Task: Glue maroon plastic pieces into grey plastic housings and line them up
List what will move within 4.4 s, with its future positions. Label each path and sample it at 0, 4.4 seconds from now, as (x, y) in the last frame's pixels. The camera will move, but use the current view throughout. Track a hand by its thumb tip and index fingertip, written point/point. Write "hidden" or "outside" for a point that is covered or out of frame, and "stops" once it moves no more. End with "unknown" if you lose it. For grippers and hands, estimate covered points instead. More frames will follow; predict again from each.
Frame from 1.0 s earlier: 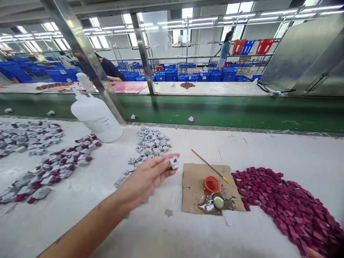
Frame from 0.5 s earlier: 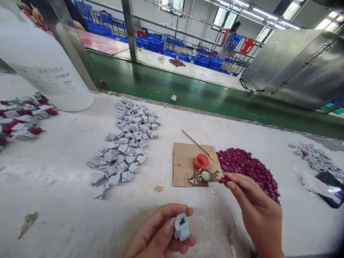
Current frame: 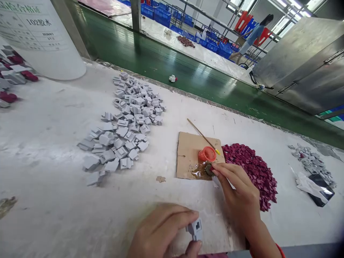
grey plastic housing: (196, 229) (110, 47)
maroon plastic piece: (213, 170) (168, 76)
right hand: (219, 172)/(211, 168) (224, 194)/(221, 188)

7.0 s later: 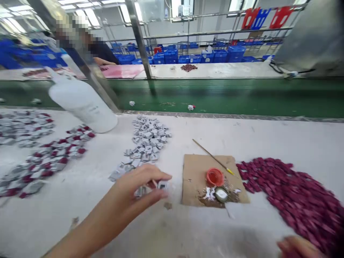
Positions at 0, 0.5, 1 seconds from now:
grey plastic housing: (162, 186) outside outside
maroon plastic piece: hidden (258, 252) (220, 197)
left hand: (165, 189)/(172, 183) outside outside

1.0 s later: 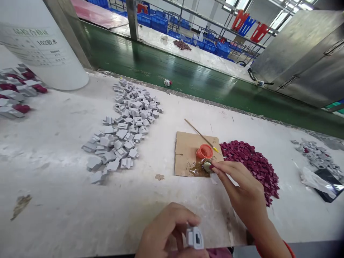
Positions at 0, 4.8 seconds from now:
grey plastic housing: (195, 238) (152, 82)
left hand: (205, 251)/(199, 225) (194, 225)/(192, 212)
right hand: (218, 170)/(212, 166) (220, 199)/(217, 193)

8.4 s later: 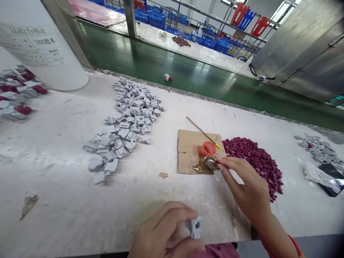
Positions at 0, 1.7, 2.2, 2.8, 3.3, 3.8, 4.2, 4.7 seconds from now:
grey plastic housing: (196, 227) (192, 77) (188, 80) stops
maroon plastic piece: (217, 163) (197, 79) (191, 80) stops
grey plastic housing: hidden hidden hidden hidden (199, 209) (205, 218) (195, 215) (194, 214)
maroon plastic piece: hidden hidden hidden (225, 179) (223, 193) (222, 215) (219, 165) (223, 192)
left hand: (201, 238)/(198, 218) (197, 78)/(194, 77) (185, 85)/(179, 91) unknown

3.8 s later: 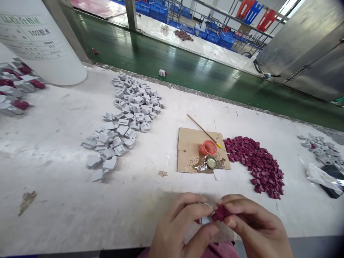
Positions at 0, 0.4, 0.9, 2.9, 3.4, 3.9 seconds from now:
grey plastic housing: (204, 217) (194, 214) (193, 213) (182, 81) stops
maroon plastic piece: (220, 214) (219, 163) (222, 191) (185, 84) stops
left hand: (208, 226)/(211, 212) (199, 222)/(197, 206) (200, 219)/(196, 204) (161, 104)/(151, 104) (118, 193)/(121, 189) unknown
right hand: (225, 216)/(227, 208) (224, 166)/(219, 165) (222, 191)/(219, 188) unknown

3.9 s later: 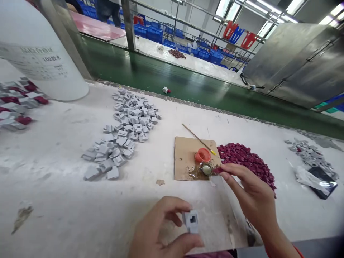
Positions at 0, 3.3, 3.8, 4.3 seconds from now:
maroon plastic piece: (218, 171) (182, 95) stops
grey plastic housing: hidden hidden (166, 220) (192, 218)

